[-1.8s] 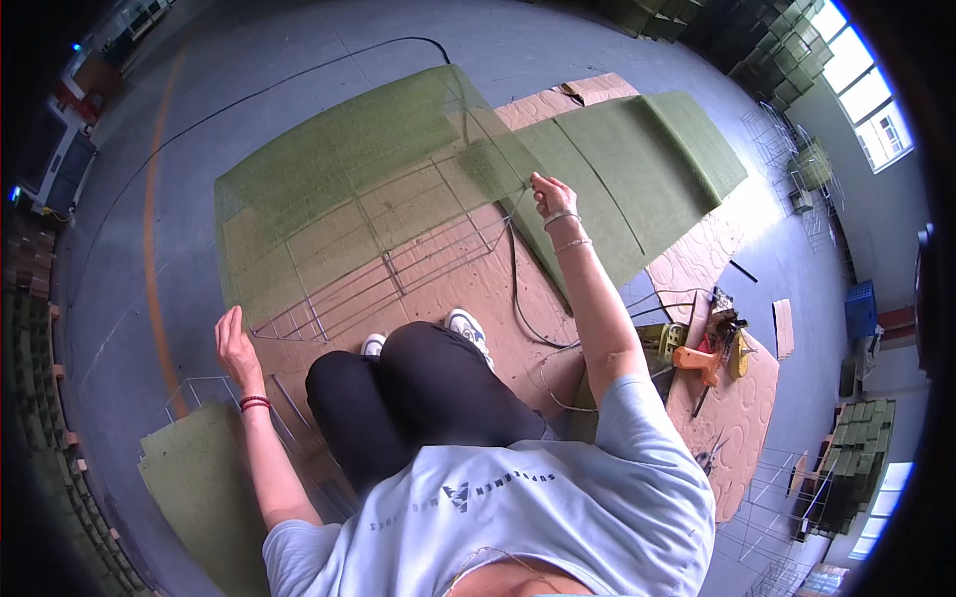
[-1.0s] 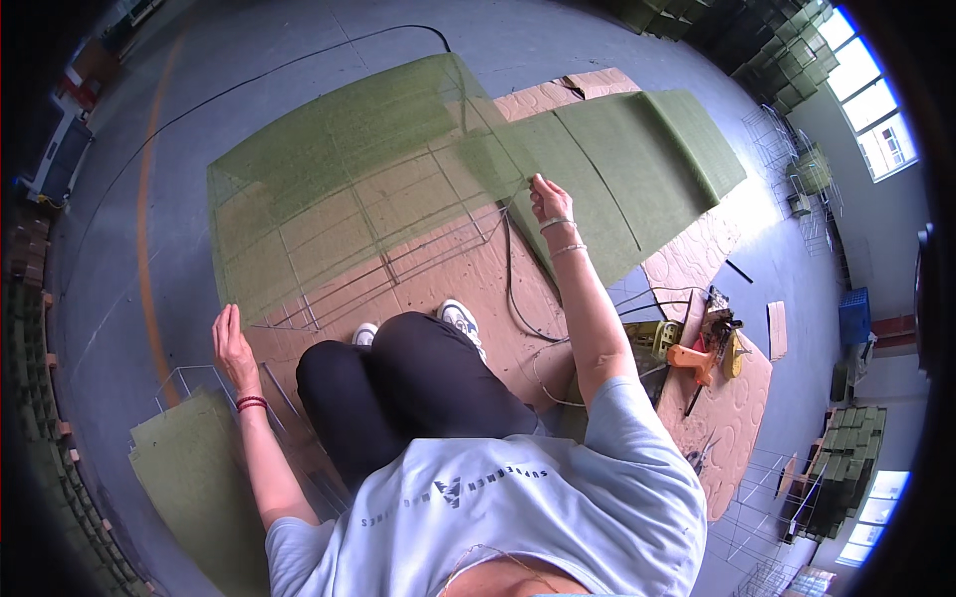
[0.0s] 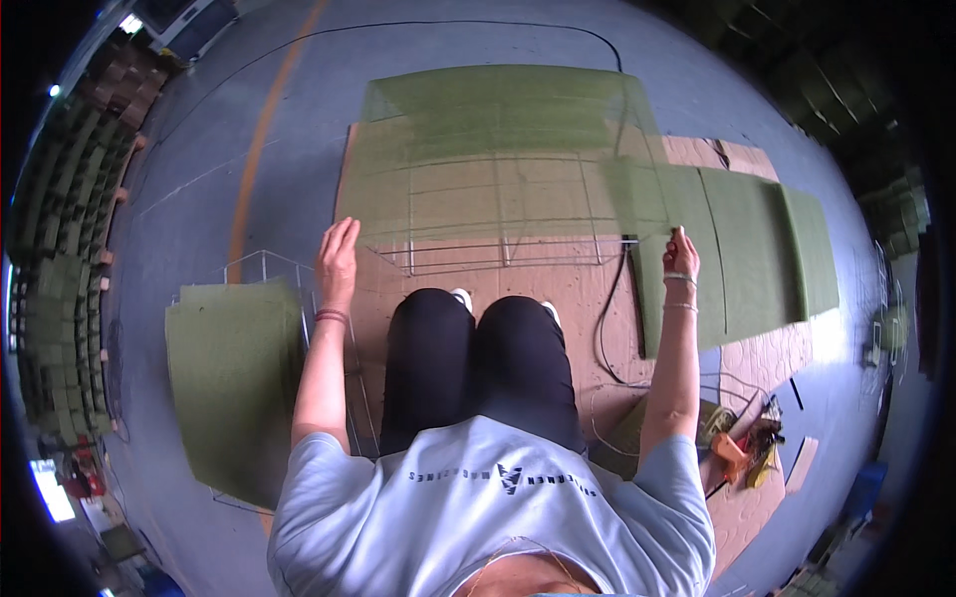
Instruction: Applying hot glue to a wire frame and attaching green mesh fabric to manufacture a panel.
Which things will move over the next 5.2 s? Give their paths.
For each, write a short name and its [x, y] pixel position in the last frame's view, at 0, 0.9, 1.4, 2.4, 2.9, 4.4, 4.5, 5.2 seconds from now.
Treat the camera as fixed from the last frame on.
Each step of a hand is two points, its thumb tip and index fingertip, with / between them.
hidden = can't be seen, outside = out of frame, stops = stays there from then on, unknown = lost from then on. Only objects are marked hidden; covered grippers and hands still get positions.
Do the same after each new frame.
left hand: [348, 241]/[355, 222] [339, 251]/[346, 229] [339, 253]/[347, 230] [341, 256]/[341, 254] stops
right hand: [680, 226]/[676, 231] [667, 224]/[664, 229] [668, 225]/[664, 229] [672, 225]/[667, 229] [666, 225]/[662, 229] [665, 228]/[661, 233] [667, 228]/[663, 233] [659, 227]/[657, 235]

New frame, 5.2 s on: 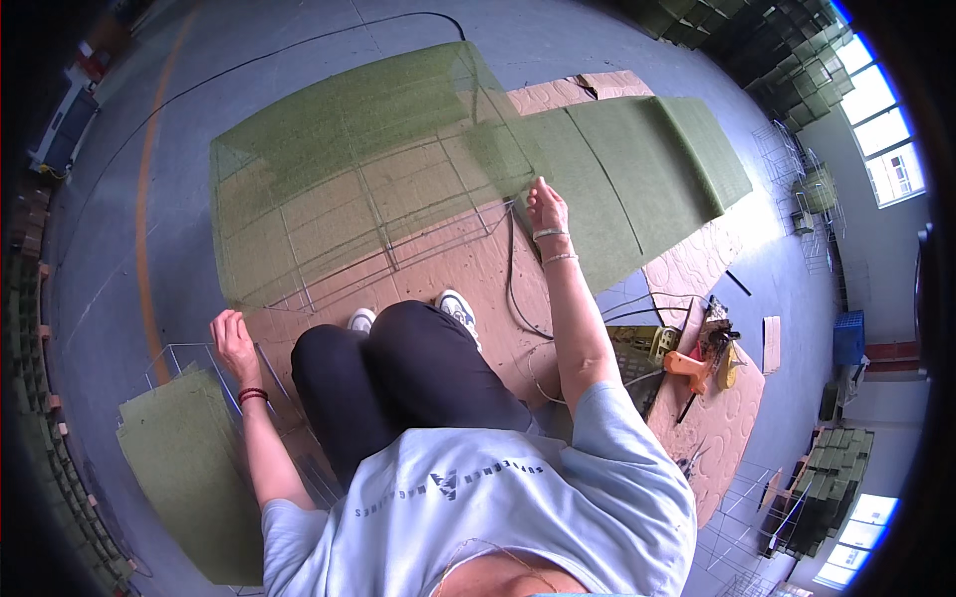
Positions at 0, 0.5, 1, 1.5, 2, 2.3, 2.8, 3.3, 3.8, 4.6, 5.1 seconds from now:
right hand: [537, 179]/[537, 187] [523, 182]/[524, 190] [516, 189]/[516, 195] [509, 189]/[509, 199] [446, 209]/[470, 163] [412, 239]/[432, 174] [464, 199]/[495, 155] [494, 185]/[517, 146] [418, 227]/[432, 175] [492, 178]/[522, 143] [483, 193]/[511, 154]

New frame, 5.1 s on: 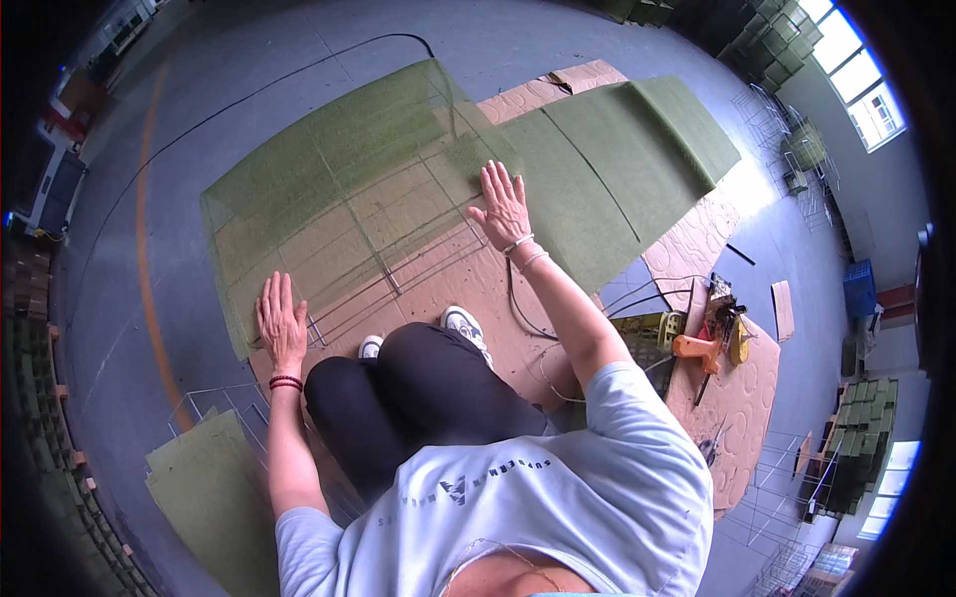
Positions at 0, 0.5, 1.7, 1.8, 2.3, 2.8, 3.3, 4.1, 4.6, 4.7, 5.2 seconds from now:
translucent green mesh sheet: [351, 197] [348, 198] [350, 171] [346, 172] [346, 174] [353, 172] [369, 170] [346, 172] stops
orange hot glue gun: [699, 346] [699, 346] hidden hidden hidden [710, 346] [727, 354] [477, 230] [532, 173] [540, 166] [462, 237]
metal wire frame: [366, 236] [366, 236] [368, 207] [365, 208] [363, 210] [370, 206] stops
left hand: [305, 302]/[283, 276] [243, 316]/[221, 315] [285, 303]/[286, 303] [283, 302]/[284, 301] [281, 306]/[277, 306] [275, 296]/[272, 299] [302, 289]/[305, 287] [288, 301]/[288, 298] [290, 305]/[295, 304] [290, 305]/[296, 303] [290, 306]/[278, 303]
right hand: [467, 210]/[488, 167] [459, 231]/[475, 187] [478, 145]/[463, 162] [479, 148]/[465, 164] [464, 146]/[466, 163] [696, 340]/[691, 347] [726, 344]/[716, 345] [464, 257]/[480, 251] [511, 195]/[536, 185] [519, 186]/[547, 175] [454, 266]/[465, 254]

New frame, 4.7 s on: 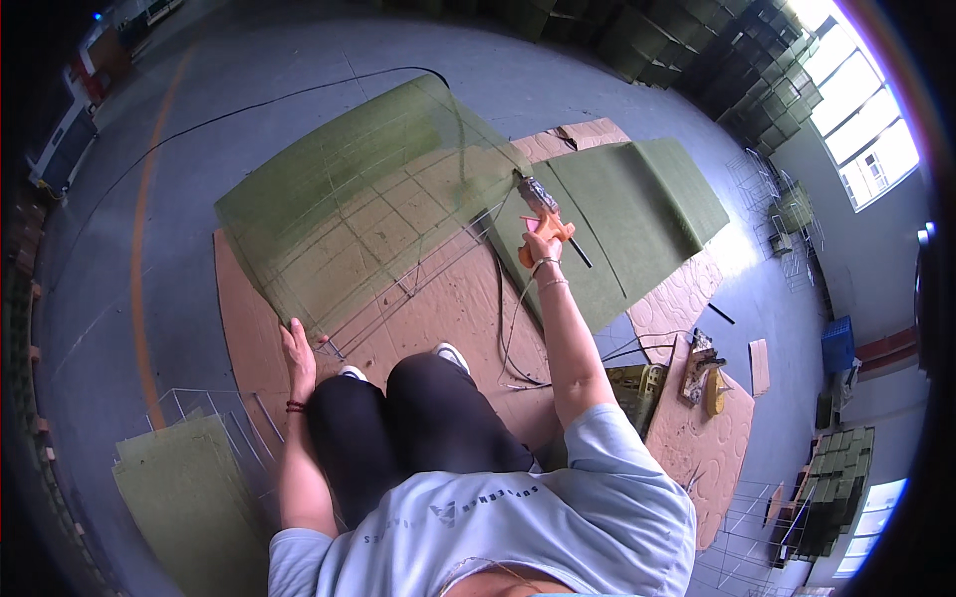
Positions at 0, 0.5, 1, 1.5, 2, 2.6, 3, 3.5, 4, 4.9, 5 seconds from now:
translucent green mesh sheet: [366, 199] [364, 203] [365, 203] [355, 216] [348, 219] [341, 215] stops
orange hot glue gun: [547, 218] [470, 273] [524, 286] [482, 284] [422, 339] [368, 364] stops
left hand: [292, 318]/[297, 318] [294, 319]/[279, 314] [300, 344]/[300, 316] [288, 342]/[294, 342] [288, 346]/[291, 345] [282, 318]/[284, 315] stops
right hand: [522, 234]/[549, 227] [455, 304]/[466, 293] [509, 308]/[507, 285] [469, 314]/[460, 291] [414, 364]/[406, 335] [362, 394]/[359, 384] [355, 393]/[354, 386] [359, 391]/[357, 386] stops

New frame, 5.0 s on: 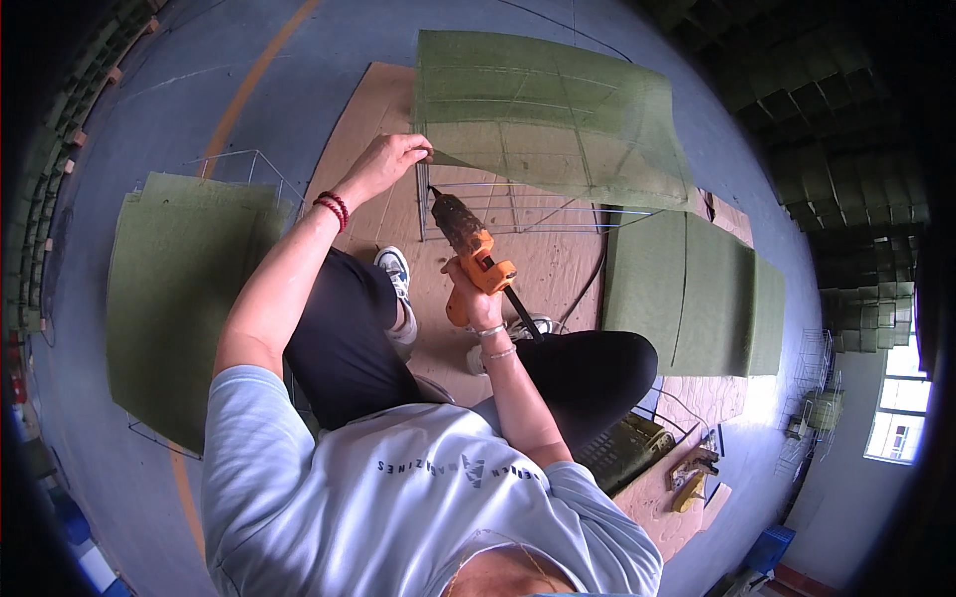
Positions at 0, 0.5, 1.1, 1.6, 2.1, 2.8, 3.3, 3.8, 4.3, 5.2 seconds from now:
orange hot glue gun: [475, 248] [485, 249] [495, 248] [504, 248] [516, 248] [531, 249] [544, 250] [558, 249] [574, 249] [593, 250]
left hand: [424, 152]/[426, 151] [419, 152]/[421, 154] [420, 151]/[423, 151] [420, 149]/[422, 150] [417, 148]/[419, 150] [416, 143]/[418, 145] [417, 142]/[419, 143] [419, 141]/[421, 142] [419, 135]/[420, 136] [420, 129]/[418, 132]
right hand: [451, 271]/[451, 269] [458, 269]/[460, 264] [468, 269]/[470, 264] [475, 269]/[478, 264] [488, 265]/[493, 260] [502, 264]/[504, 261] [517, 260]/[522, 257] [529, 258]/[534, 255] [545, 254]/[549, 253] [565, 249]/[568, 247]

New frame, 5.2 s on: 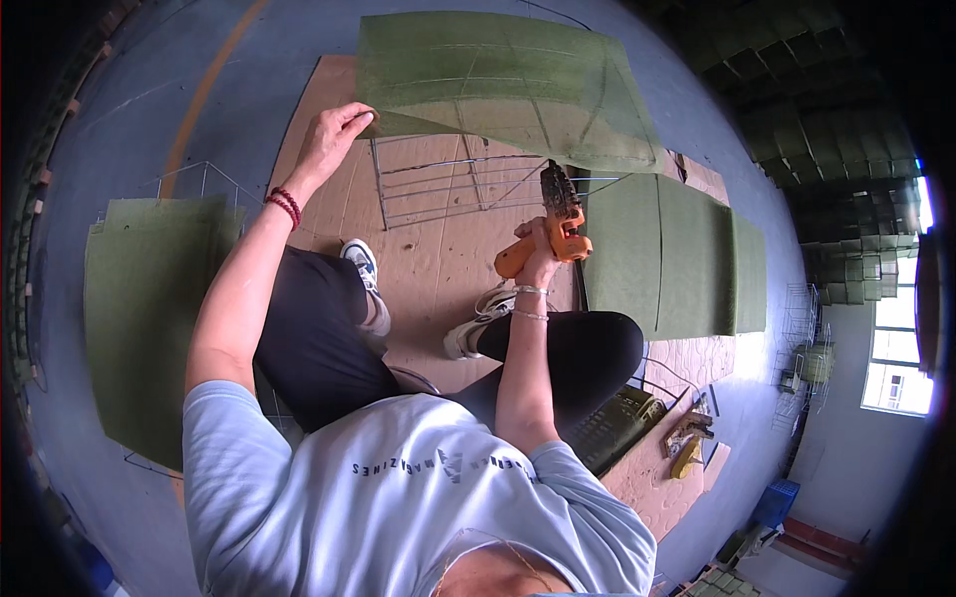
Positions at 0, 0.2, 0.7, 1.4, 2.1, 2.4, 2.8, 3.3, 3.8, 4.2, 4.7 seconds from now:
orange hot glue gun: [562, 222] [556, 223] [540, 225] [513, 225] [507, 226] [536, 224] [552, 220] [552, 219] [564, 213] [578, 211] [589, 208]
left hand: [368, 117]/[367, 120] [368, 117]/[369, 119] [370, 118]/[371, 119] [370, 118]/[370, 120] [367, 117]/[371, 118] [368, 115]/[370, 114] [370, 113]/[371, 113] [370, 110]/[373, 111] [372, 110]/[374, 112] [373, 107]/[376, 107] [378, 101]/[381, 99]
right hand: [533, 224]/[535, 222] [527, 225]/[530, 224] [510, 234]/[516, 230] [487, 242]/[491, 239] [480, 245]/[486, 238] [508, 233]/[512, 227] [524, 226]/[529, 222] [527, 225]/[530, 223] [539, 221]/[541, 217] [555, 214]/[556, 212] [565, 211]/[569, 210]

